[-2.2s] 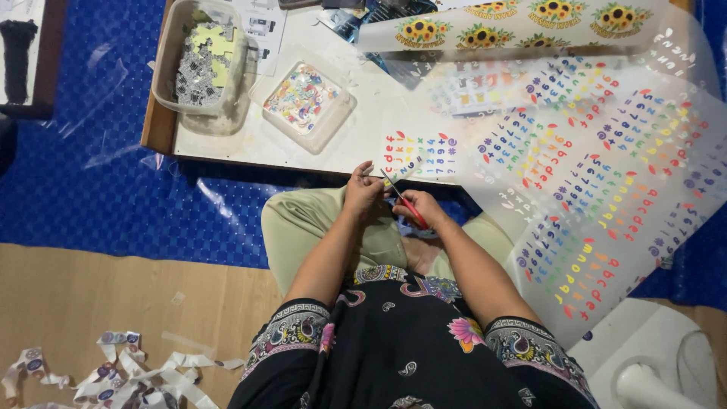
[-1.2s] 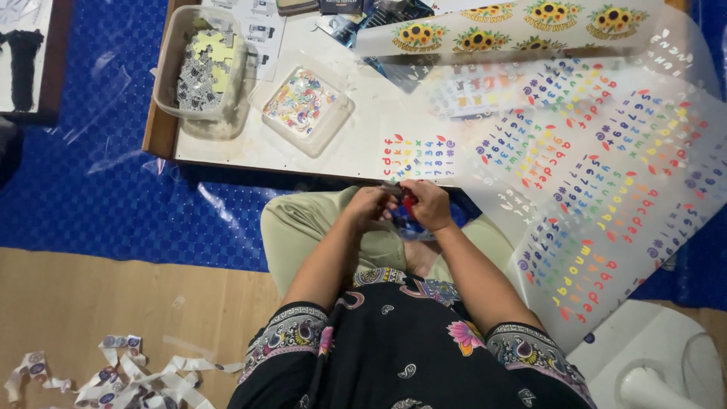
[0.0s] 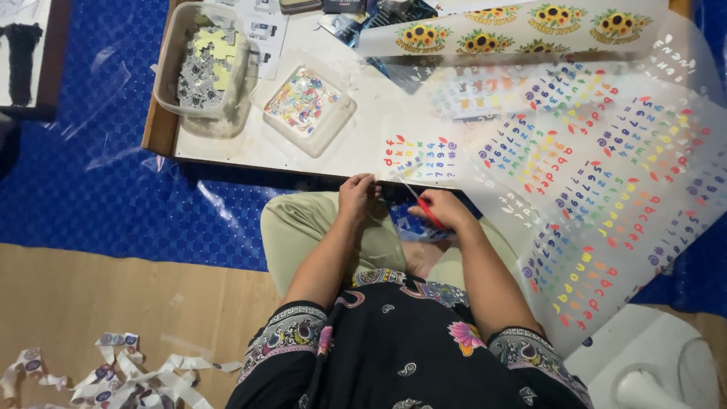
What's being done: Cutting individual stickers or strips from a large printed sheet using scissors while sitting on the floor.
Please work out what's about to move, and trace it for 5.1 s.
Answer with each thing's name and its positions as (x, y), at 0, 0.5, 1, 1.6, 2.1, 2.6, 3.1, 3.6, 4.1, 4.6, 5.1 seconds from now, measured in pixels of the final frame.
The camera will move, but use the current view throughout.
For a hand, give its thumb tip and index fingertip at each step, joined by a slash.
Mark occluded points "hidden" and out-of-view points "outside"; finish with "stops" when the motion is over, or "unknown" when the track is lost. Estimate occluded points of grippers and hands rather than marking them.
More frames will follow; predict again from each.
red-handled scissors: (421, 203) (399, 204) stops
left hand: (371, 177)/(371, 177) (374, 178)/(372, 179) (379, 180)/(375, 183) (380, 181)/(378, 184) (380, 181)/(379, 183) (382, 183)/(381, 186) (385, 185)/(384, 187) (380, 180)/(378, 183) (382, 183)/(380, 185) stops
right hand: (413, 216)/(418, 206) (382, 211)/(389, 202) (386, 206)/(390, 206) (386, 209)/(391, 206) (386, 210)/(391, 208) stops

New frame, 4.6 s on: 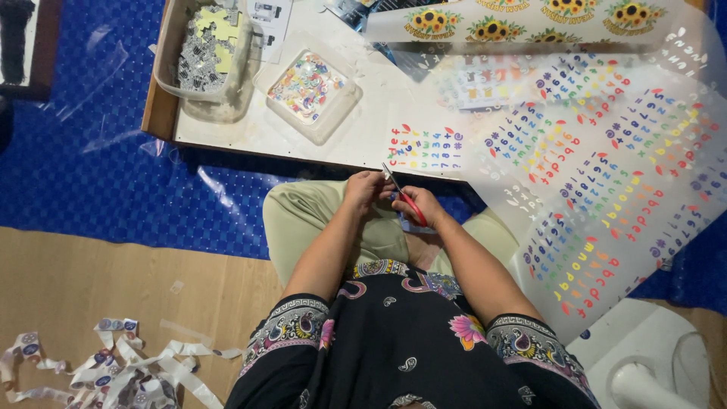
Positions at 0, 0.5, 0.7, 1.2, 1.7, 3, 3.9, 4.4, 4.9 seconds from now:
right hand: (390, 206)/(397, 204) (393, 205)/(398, 203) (395, 207)/(400, 202) (397, 207)/(403, 203) (399, 205)/(404, 201) (400, 207)/(403, 202) (402, 208)/(407, 206) stops

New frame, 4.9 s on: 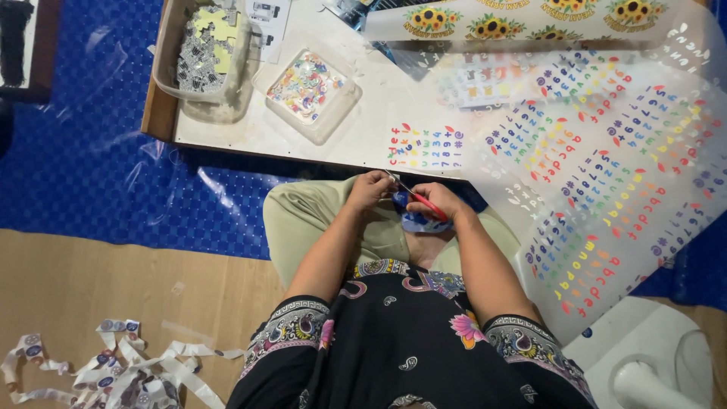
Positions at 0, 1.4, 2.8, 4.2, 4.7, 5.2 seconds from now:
left hand: (393, 179)/(393, 182) (396, 190)/(394, 192) (397, 199)/(398, 195) (388, 181)/(388, 183) stops
right hand: (406, 211)/(411, 205) (412, 217)/(418, 211) (406, 191)/(404, 180) (395, 205)/(402, 205) stops

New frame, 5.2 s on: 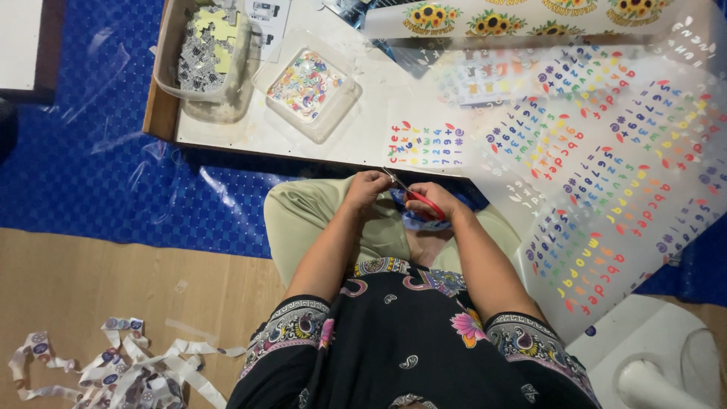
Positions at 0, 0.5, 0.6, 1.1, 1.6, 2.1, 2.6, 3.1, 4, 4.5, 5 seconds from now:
right hand: (402, 207)/(409, 205) (401, 208)/(407, 206) (401, 208)/(408, 207) (401, 208)/(407, 206) (400, 207)/(403, 202) (390, 204)/(394, 197) stops

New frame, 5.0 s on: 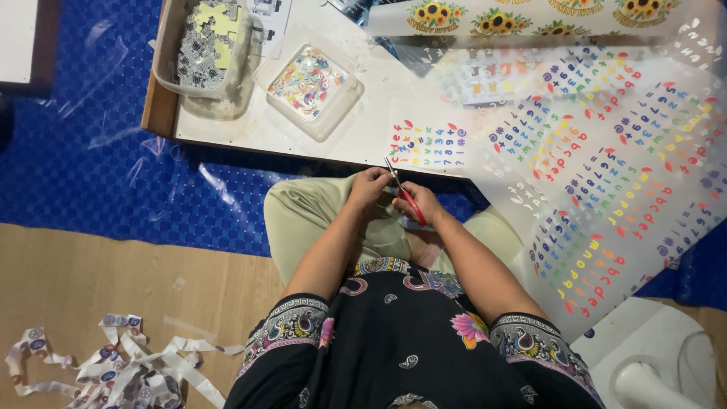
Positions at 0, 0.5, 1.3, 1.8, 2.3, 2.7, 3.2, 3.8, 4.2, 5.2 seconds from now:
red-handled scissors: (404, 192) (404, 191) (417, 182) (440, 164) (424, 172) (421, 172) (414, 182) (435, 174) (447, 170) (411, 169)
tiny sticker piece: (392, 173) (391, 172) (321, 100) hidden hidden hidden hidden hidden hidden hidden
small alphabet sticker sheet: (427, 144) (427, 144) (427, 144) (427, 144) (427, 144) (422, 144) (427, 143) (442, 138) (463, 128) (458, 130)
narrow sticker strip: hidden hidden hidden hidden hidden hidden hidden (395, 151) (373, 142) (391, 166)
left hand: (390, 178)/(391, 180) (389, 176)/(390, 177) (323, 110)/(323, 103) (372, 170)/(374, 150) (382, 166)/(386, 159) (383, 166)/(385, 162) (385, 162)/(384, 160) (380, 160)/(383, 155) (356, 150)/(351, 144) (381, 169)/(382, 167)
right hand: (390, 201)/(395, 196) (391, 202)/(395, 197) (402, 185)/(404, 181) (423, 164)/(432, 160) (409, 177)/(422, 168) (406, 180)/(423, 156) (402, 190)/(426, 157) (422, 181)/(448, 149) (432, 164)/(449, 148) (396, 170)/(404, 158)

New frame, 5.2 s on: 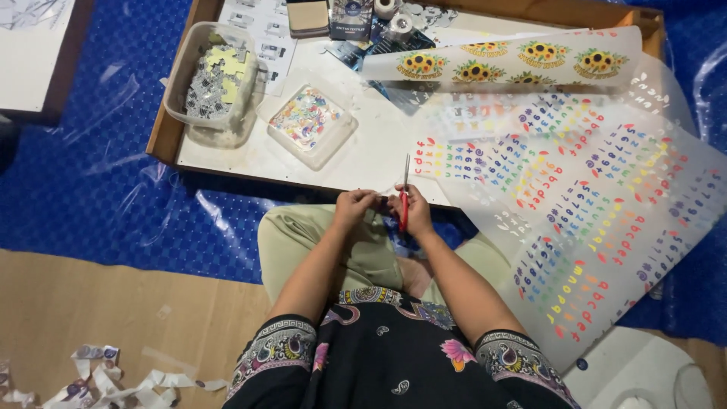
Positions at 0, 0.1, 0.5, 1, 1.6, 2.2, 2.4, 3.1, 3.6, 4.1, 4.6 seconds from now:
red-handled scissors: (404, 197) (401, 198) (380, 217) (379, 213) (380, 212) (381, 211) (382, 210) (382, 212) (382, 212) (383, 212) (396, 205)
narrow sticker strip: (385, 194) (384, 191) (369, 180) (382, 187) (380, 185) (379, 185) (379, 185) (381, 188) stops
left hand: (376, 197)/(376, 195) (371, 189)/(371, 191) (353, 182)/(349, 178) (365, 188)/(363, 188) stops
right hand: (390, 197)/(397, 187) (386, 201)/(393, 191) (366, 227)/(373, 221) (364, 218)/(369, 213) (366, 217)/(369, 215) (368, 216)/(369, 215) (369, 216)/(371, 216) (370, 217)/(372, 216) (370, 215)/(372, 216) (371, 216)/(374, 216) (383, 201)/(384, 207)

